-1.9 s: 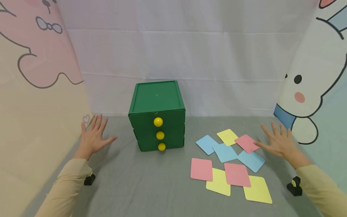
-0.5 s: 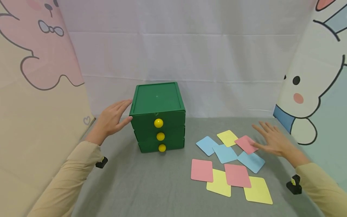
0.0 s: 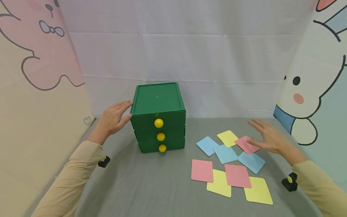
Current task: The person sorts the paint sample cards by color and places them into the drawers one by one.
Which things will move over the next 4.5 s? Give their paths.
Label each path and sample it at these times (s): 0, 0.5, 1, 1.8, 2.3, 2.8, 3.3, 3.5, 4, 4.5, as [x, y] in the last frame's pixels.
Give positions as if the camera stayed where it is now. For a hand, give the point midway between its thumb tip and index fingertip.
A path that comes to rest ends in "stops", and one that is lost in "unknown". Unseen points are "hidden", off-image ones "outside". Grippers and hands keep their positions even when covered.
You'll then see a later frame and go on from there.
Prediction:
right hand: [247, 132] [235, 126] [222, 130] [187, 136] [166, 136] [162, 130] [157, 124] [157, 123] [157, 124] [157, 129]

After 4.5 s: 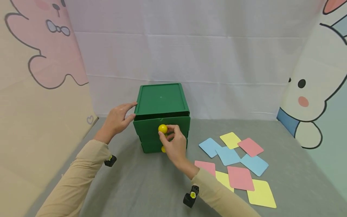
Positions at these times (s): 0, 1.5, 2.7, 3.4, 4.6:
green drawer with yellow knob: [162, 125] [163, 137] stops
right hand: [161, 130] [163, 150] [174, 151] [207, 164] [208, 171]

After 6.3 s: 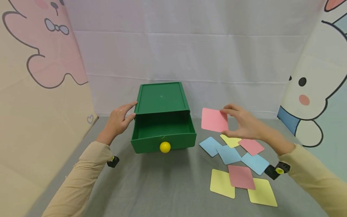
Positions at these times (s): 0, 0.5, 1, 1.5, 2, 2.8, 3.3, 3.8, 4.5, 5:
pink paint sample card: [215, 121] [190, 112] [164, 115] [152, 120] [149, 125] [150, 134] stops
right hand: [221, 123] [195, 114] [170, 116] [158, 121] [155, 125] [158, 122] [169, 118] [193, 116] [229, 141] [240, 167]

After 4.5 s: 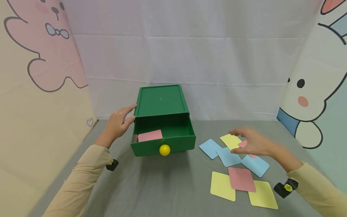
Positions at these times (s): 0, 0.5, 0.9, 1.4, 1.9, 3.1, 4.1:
pink paint sample card: [242, 180] [242, 180] [242, 180] [240, 181] [242, 181] [232, 123] [178, 109]
right hand: [228, 143] [241, 169] [240, 178] [240, 178] [244, 172] [235, 115] [185, 100]

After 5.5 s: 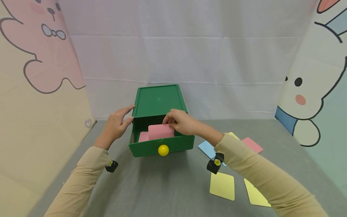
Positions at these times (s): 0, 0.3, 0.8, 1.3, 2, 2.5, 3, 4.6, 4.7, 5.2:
pink paint sample card: [253, 145] [253, 145] [253, 145] [253, 145] [253, 145] [253, 145] [250, 147] [251, 143] [251, 141] [240, 133]
right hand: [166, 125] [166, 125] [169, 121] [183, 115] [234, 126] [250, 139] [253, 147] [258, 138] [258, 136] [246, 125]

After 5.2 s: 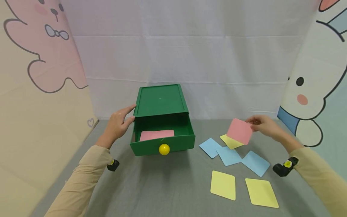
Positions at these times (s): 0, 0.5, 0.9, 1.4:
pink paint sample card: [240, 131] [225, 117] [207, 108] [182, 112]
right hand: [247, 125] [232, 109] [215, 101] [190, 105]

